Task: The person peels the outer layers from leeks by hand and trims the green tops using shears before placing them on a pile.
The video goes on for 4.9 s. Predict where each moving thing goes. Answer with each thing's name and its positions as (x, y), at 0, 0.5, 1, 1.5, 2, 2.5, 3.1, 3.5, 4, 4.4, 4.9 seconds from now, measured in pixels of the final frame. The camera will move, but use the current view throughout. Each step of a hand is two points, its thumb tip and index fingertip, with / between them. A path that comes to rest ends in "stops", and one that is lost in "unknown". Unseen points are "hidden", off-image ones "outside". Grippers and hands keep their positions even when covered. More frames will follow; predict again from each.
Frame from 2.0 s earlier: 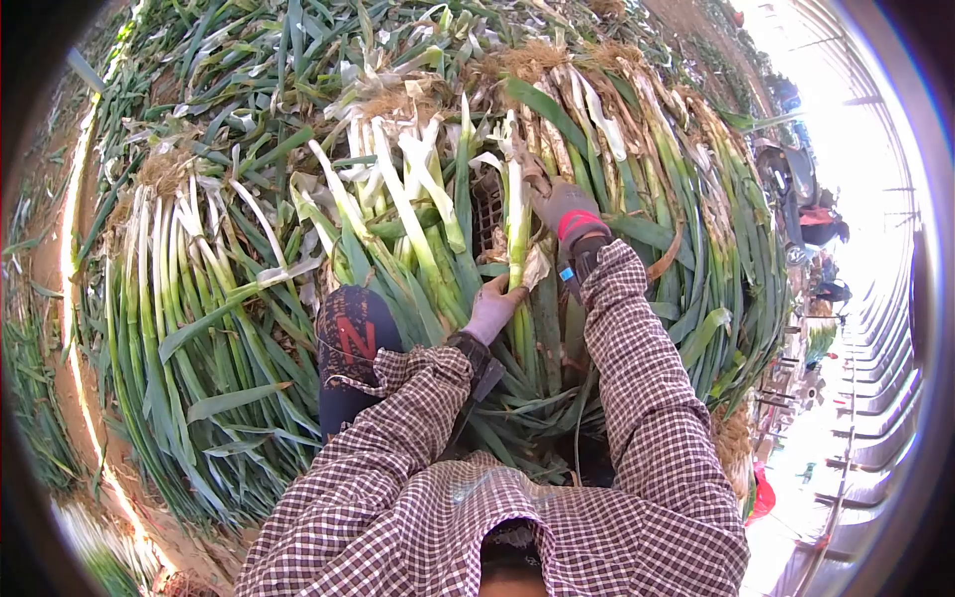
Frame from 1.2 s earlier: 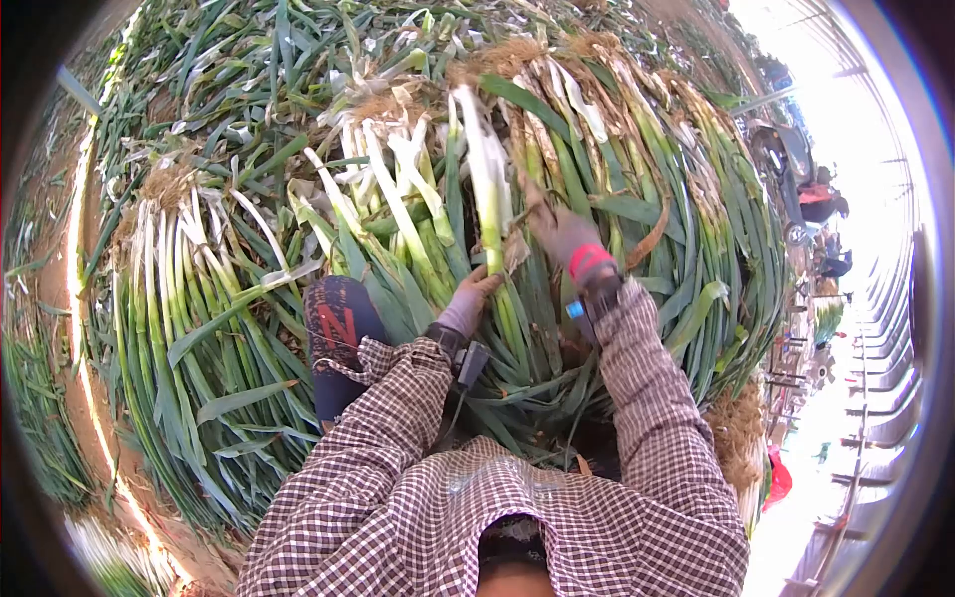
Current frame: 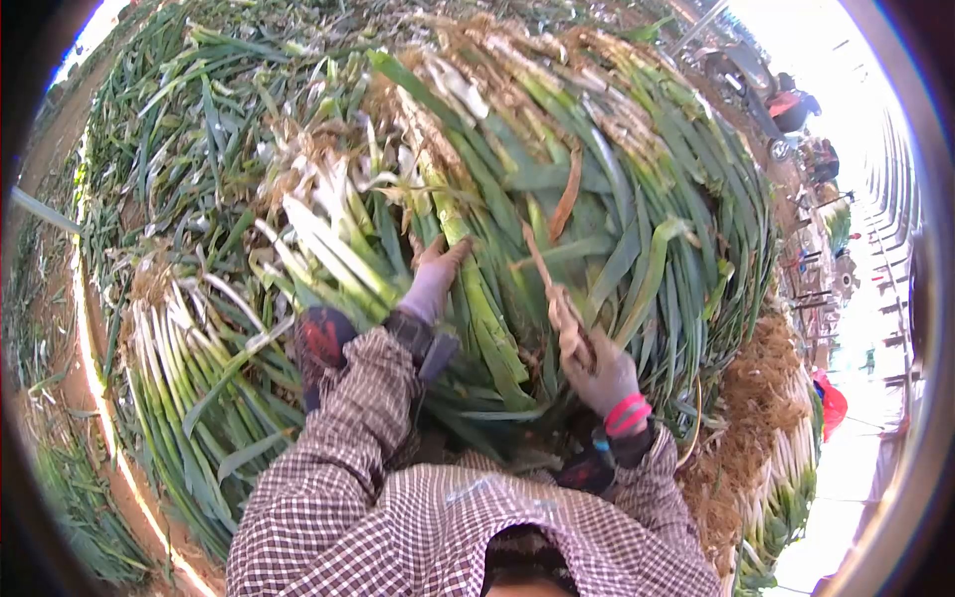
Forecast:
tan long-tipped trimming tool: (561, 310) (509, 330) (479, 247) (454, 207) (502, 334) (444, 183) (524, 277) (585, 313) (571, 309) (532, 327) (499, 260)
leek: (464, 257) (461, 276) (463, 270) (451, 285) (455, 295) (434, 307) (353, 305) (353, 305) hidden hidden hidden
leek: hidden hidden hidden hidden hidden hidden (454, 225) (483, 192) (455, 207) (477, 259) (480, 267)
left hand: (466, 234)/(462, 236) (469, 276)/(466, 268) (476, 284)/(461, 277) (456, 302)/(455, 292) (457, 305)/(459, 295) (430, 325)/(444, 323) (428, 274)/(399, 257) (498, 181)/(473, 182) (464, 208)/(468, 212) (483, 265)/(488, 259) (484, 276)/(469, 256)
right hand: (565, 355)/(585, 345) (524, 368)/(546, 360) (484, 274)/(509, 269) (461, 232)/(488, 229) (513, 370)/(537, 367) (443, 205)/(473, 203) (529, 313)/(549, 307) (586, 358)/(604, 353) (571, 350)/(592, 345) (543, 363)/(563, 352) (507, 293)/(532, 285)

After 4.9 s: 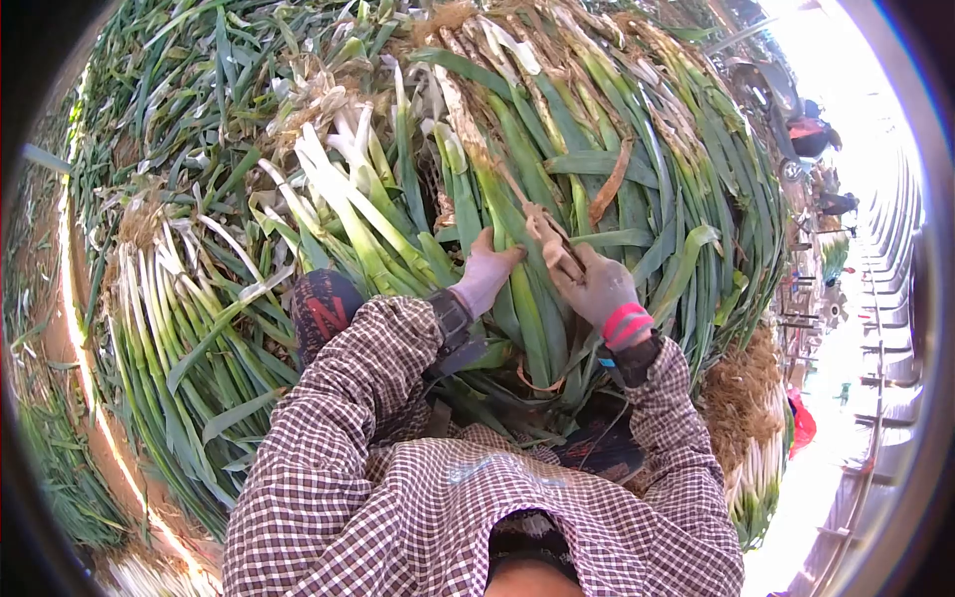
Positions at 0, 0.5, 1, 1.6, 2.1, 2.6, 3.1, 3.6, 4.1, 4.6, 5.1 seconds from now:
tan long-tipped trimming tool: (546, 239) (552, 289) (507, 162) (496, 164) (540, 270) (506, 176) (570, 223) (548, 298) (482, 186) (486, 210) (600, 253)
leek: (510, 239) (514, 234) (514, 222) (497, 229) (365, 252) (365, 252) (365, 252) hidden hidden hidden hidden
leek: hidden hidden hidden hidden (489, 196) (478, 163) (502, 213) (499, 246) (494, 251) (478, 251) (422, 224)
left hand: (519, 250)/(503, 226) (525, 248)/(506, 228) (529, 250)/(505, 229) (512, 233)/(506, 237) (438, 215)/(437, 189) (472, 152)/(457, 142) (525, 209)/(507, 203) (505, 249)/(504, 241) (505, 260)/(507, 257) (485, 250)/(497, 259) (509, 215)/(477, 185)
right hand: (551, 274)/(574, 270) (560, 321)/(584, 314) (516, 188)/(542, 185) (507, 188)/(527, 193) (549, 303)/(567, 292) (506, 195)/(531, 194) (570, 262)/(585, 253) (557, 337)/(579, 327) (485, 208)/(515, 200) (491, 234)/(517, 227) (599, 288)/(616, 290)

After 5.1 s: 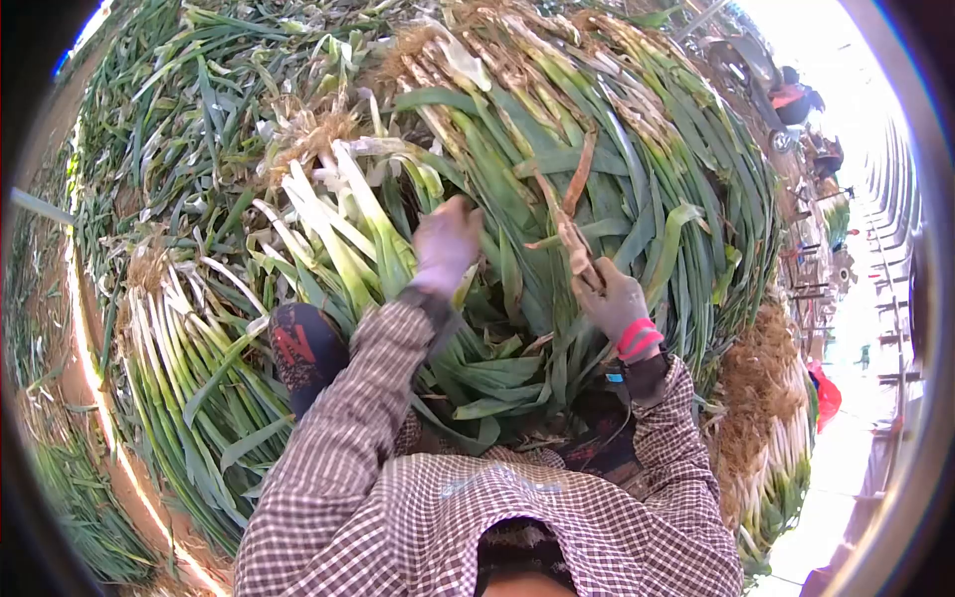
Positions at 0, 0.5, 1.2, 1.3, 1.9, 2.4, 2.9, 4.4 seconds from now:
tan long-tipped trimming tool: (573, 246) (581, 289) (508, 241) (492, 221) (407, 140) (489, 216) (546, 250) (616, 302)
small bunch of leeks: (475, 201) (474, 223) (465, 219) (456, 214) (448, 212) (452, 208) (454, 207) (415, 233)
left hand: (482, 223)/(449, 199) (490, 221)/(467, 209) (457, 221)/(472, 224) (455, 219)/(472, 220) (455, 221)/(468, 224) (457, 234)/(460, 241) (481, 205)/(465, 221) (498, 205)/(493, 205)
right hand: (576, 280)/(595, 280) (590, 327)/(609, 320) (521, 263)/(544, 251) (506, 245)/(527, 230) (406, 154)/(435, 140) (508, 238)/(520, 226) (565, 289)/(582, 279) (620, 338)/(634, 332)

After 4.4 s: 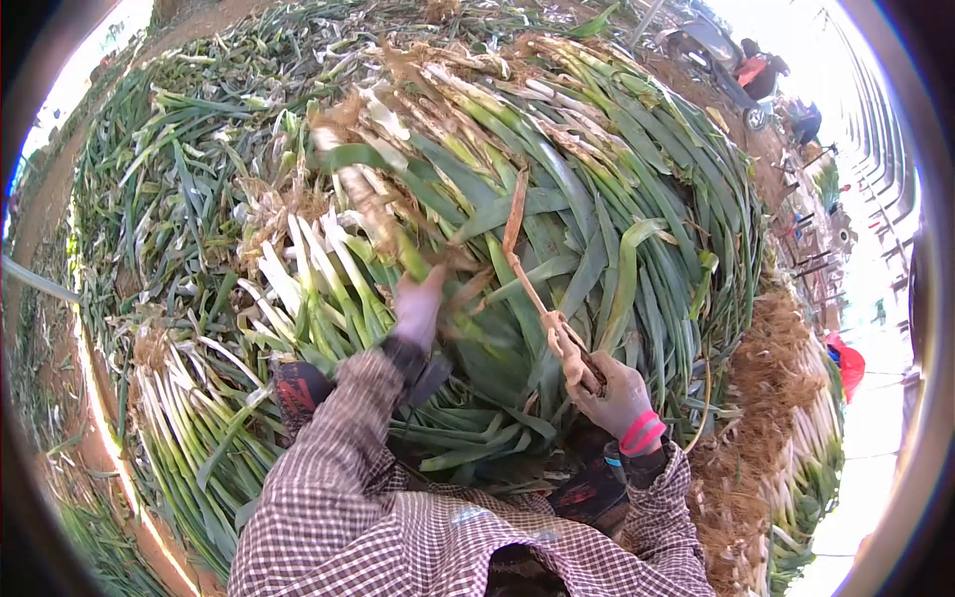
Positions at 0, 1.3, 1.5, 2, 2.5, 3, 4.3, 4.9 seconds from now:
tan long-tipped trimming tool: (564, 346) (473, 337) (475, 340) (402, 254) (401, 241) (464, 311) (663, 336) (649, 330)
leek: (418, 269) (440, 300) (456, 298) (449, 296) (429, 293) (347, 321) hidden hidden
left hand: (438, 266)/(437, 265) (470, 328)/(476, 312) (482, 338)/(486, 322) (482, 314)/(474, 311) (441, 291)/(458, 297) (352, 317)/(323, 306) (546, 132)/(533, 121) (557, 144)/(541, 132)
right hand: (571, 383)/(589, 373) (492, 364)/(514, 348) (495, 370)/(523, 354) (409, 274)/(442, 261) (407, 256)/(428, 253) (482, 343)/(503, 337) (663, 382)/(668, 382) (647, 379)/(655, 376)

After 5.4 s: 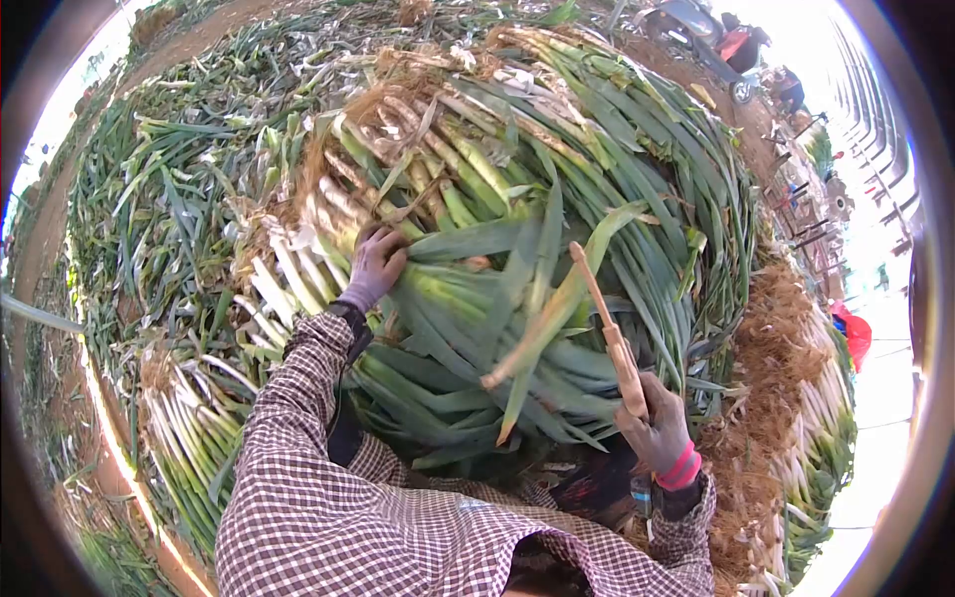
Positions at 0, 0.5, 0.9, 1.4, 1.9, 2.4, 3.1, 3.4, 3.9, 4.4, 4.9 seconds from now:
tan long-tipped trimming tool: (621, 358) (465, 339) (410, 295) (333, 245) (415, 294) (330, 238) (421, 302) (415, 317) (328, 270) (324, 273) (365, 262)
bunch of unpeeled leeks: (418, 276) (397, 301) hidden hidden hidden hidden hidden hidden hidden hidden hidden
thick leek: hidden hidden (395, 280) (401, 278) (410, 275) (391, 268) (360, 302) (321, 337) (354, 341) (334, 342) (355, 336)
left hand: (402, 256)/(405, 240) (431, 341)/(440, 311) (391, 298)/(377, 287) (384, 297)/(373, 292) (387, 299)/(381, 293) (377, 269)/(373, 288) (334, 292)/(344, 292) (306, 337)/(310, 340) (338, 338)/(341, 342) (300, 336)/(304, 347) (334, 340)/(308, 333)
right hand: (619, 409)/(629, 395) (494, 366)/(519, 344) (432, 312)/(453, 293) (333, 254)/(370, 239) (433, 310)/(455, 291) (336, 253)/(361, 231) (448, 339)/(470, 327) (445, 348)/(461, 333) (329, 292)/(358, 280) (322, 291)/(340, 292) (374, 282)/(394, 272)

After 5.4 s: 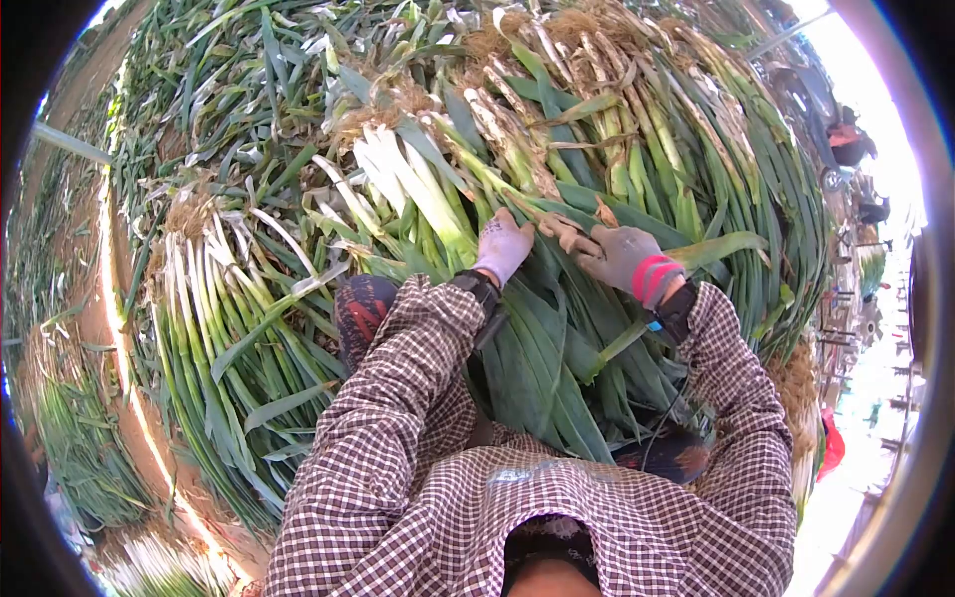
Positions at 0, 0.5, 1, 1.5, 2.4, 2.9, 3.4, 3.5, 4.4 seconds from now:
tan long-tipped trimming tool: (561, 231) (479, 141) (564, 234) (482, 195) (613, 281) (598, 255) (570, 205) (561, 187) (489, 171)
leek: (525, 209) (507, 193) (490, 236) (475, 254) (467, 247) (467, 247) (467, 247) (467, 247) hidden
leek: hidden hidden hidden hidden (559, 249) (556, 238) (554, 219) (550, 216) (514, 242)
left hand: (530, 224)/(507, 220) (524, 186)/(520, 195) (501, 219)/(514, 227) (492, 245)/(499, 251) (523, 264)/(526, 249) (561, 251)/(540, 246) (567, 225)/(558, 231) (557, 214)/(560, 216) (526, 245)/(516, 239)
right hand: (580, 256)/(602, 248) (479, 154)/(506, 144) (579, 266)/(587, 273) (477, 207)/(502, 206) (624, 312)/(643, 304) (611, 281)/(633, 276) (574, 227)/(592, 226) (570, 210)/(590, 211) (494, 184)/(523, 178)

